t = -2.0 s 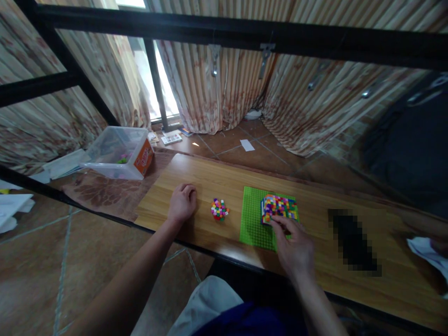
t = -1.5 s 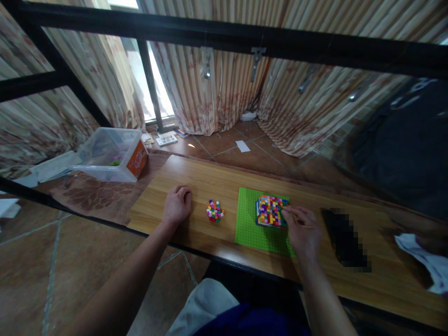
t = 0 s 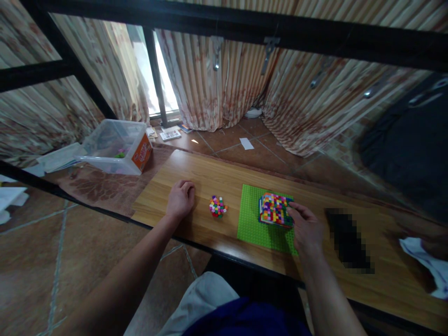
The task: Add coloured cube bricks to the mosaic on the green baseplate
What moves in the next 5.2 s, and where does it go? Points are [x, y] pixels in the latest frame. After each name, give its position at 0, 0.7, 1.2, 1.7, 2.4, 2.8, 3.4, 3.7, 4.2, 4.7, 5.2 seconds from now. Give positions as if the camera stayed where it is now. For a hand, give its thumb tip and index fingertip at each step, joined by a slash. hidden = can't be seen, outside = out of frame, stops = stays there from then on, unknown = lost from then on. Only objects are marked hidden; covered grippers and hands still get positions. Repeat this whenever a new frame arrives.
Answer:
white cube brick: hidden hidden hidden [257, 217] [292, 210] [288, 209] [288, 208] [290, 210] [290, 209] [290, 209] hidden
right hand: [287, 207]/[290, 204] [239, 214]/[234, 210] [225, 212]/[222, 214] [258, 219]/[257, 217] [293, 211]/[290, 210] [290, 207]/[288, 209] [290, 206]/[289, 207] [293, 209]/[291, 208] [293, 206]/[293, 208] [291, 206]/[291, 207] [264, 213]/[259, 208]

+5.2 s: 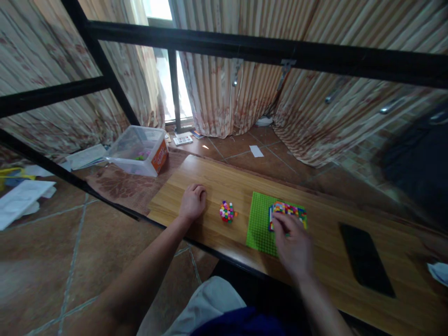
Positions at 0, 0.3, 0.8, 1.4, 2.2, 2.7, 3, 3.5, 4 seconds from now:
orange cube brick: [237, 214] [236, 214] [259, 226] [304, 221] [305, 218] [303, 218] hidden hidden hidden
white cube brick: hidden hidden hidden hidden hidden [238, 210] [239, 210] [273, 235] [290, 244]
left hand: [205, 193]/[208, 193] [206, 192]/[209, 192] [236, 211]/[234, 200] [239, 214]/[244, 212] [238, 214]/[245, 216] [238, 212]/[241, 210] [236, 213]/[242, 207] [266, 238]/[274, 221] [277, 246]/[279, 229]
right hand: [276, 221]/[271, 216] [237, 216]/[233, 213] [261, 228]/[257, 226] [307, 220]/[304, 221] [306, 216]/[305, 218] [302, 216]/[303, 216] [312, 216]/[311, 215] [278, 238]/[269, 233] [299, 250]/[290, 243]

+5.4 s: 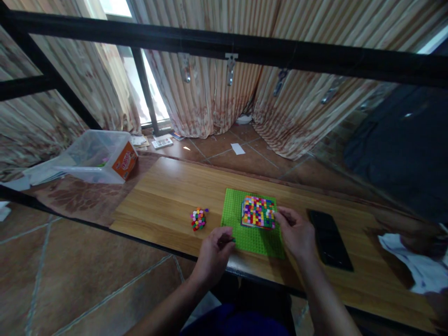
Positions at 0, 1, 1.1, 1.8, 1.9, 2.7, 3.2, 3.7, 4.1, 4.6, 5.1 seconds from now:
dark green cube brick: [233, 240] [238, 238] [238, 238] [238, 235] [239, 236] [248, 236] [248, 209] [247, 209] [248, 210] [248, 211] hidden
left hand: [233, 245]/[234, 233] [238, 242]/[236, 231] [237, 243]/[236, 231] [238, 242]/[237, 230] [239, 241]/[239, 229] [245, 241]/[244, 221] [230, 239]/[234, 229] [229, 241]/[233, 232] stops
right hand: [276, 212]/[275, 209] [272, 206]/[272, 206] [273, 206]/[272, 207] [288, 206]/[280, 209] [284, 213]/[277, 214] [253, 244]/[246, 238] [250, 212]/[245, 209] [249, 210]/[247, 209] [248, 212]/[247, 209] [250, 214]/[247, 210] [251, 215]/[245, 211]

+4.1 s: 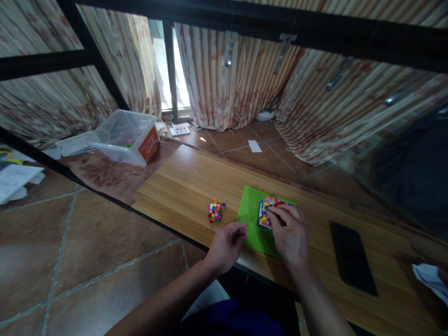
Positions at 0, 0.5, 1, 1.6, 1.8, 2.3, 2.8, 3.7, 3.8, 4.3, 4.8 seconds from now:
pink cube brick: [245, 231] [245, 231] [246, 232] [244, 231] [250, 227] [268, 224] [270, 210] [269, 210] [269, 211] hidden hidden
left hand: [244, 239]/[250, 233] [244, 240]/[249, 231] [245, 239]/[249, 231] [245, 235]/[248, 227] [250, 231]/[252, 220] [260, 229]/[263, 216] [267, 225]/[270, 208] [265, 227]/[269, 209] [265, 227]/[268, 209] [264, 223]/[267, 208] [208, 229]/[216, 210]
right hand: [269, 213]/[267, 209] [271, 215]/[266, 210] [271, 217]/[265, 211] [271, 216]/[264, 210] [271, 223]/[267, 214] [277, 231]/[270, 225] [274, 213]/[269, 209] [273, 216]/[268, 212] [273, 216]/[267, 212] [290, 218]/[291, 207] [240, 219]/[236, 209]

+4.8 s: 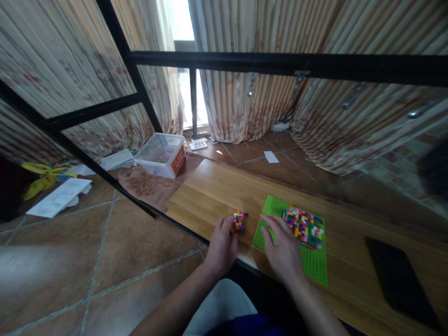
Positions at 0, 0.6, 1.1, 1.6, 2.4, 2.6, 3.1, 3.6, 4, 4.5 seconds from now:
bunch of loose coloured cube bricks: [239, 221] [228, 220] [226, 222] [228, 218] [231, 214] [232, 213] [234, 211] [236, 208] hidden hidden
left hand: [234, 236]/[241, 218] [222, 237]/[223, 227] [224, 226]/[230, 221] [225, 223]/[232, 221] [223, 220]/[228, 216] [224, 217]/[228, 214] [231, 209]/[231, 206] [229, 197]/[237, 195] [230, 202]/[232, 209] [230, 215]/[236, 218]
right hand: [267, 228]/[261, 217] [228, 215]/[228, 216] [229, 215]/[232, 220] [231, 214]/[231, 218] [225, 207]/[228, 210] [224, 202]/[228, 206] [239, 190]/[239, 199] [243, 187]/[237, 201] [224, 198]/[224, 208] [222, 206]/[217, 209]

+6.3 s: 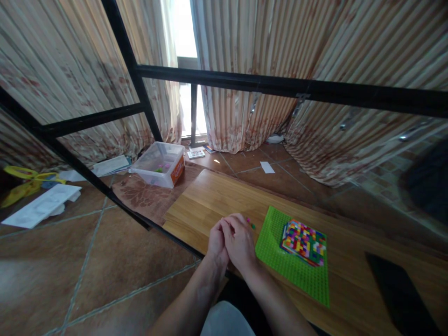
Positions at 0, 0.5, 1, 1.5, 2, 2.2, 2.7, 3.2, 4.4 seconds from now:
bunch of loose coloured cube bricks: [222, 233] [214, 233] [218, 241] [225, 240] [243, 246] [251, 250] [260, 248] hidden hidden
magenta cube brick: hidden hidden hidden hidden hidden [267, 239] [333, 268] [334, 256] [308, 235]
right hand: [227, 221]/[222, 225] [234, 226]/[240, 218] [240, 227]/[236, 228] [246, 232]/[242, 230] [250, 235]/[245, 235] [271, 241]/[263, 236] [340, 282]/[329, 270] [339, 261]/[329, 255] [310, 237]/[306, 232]

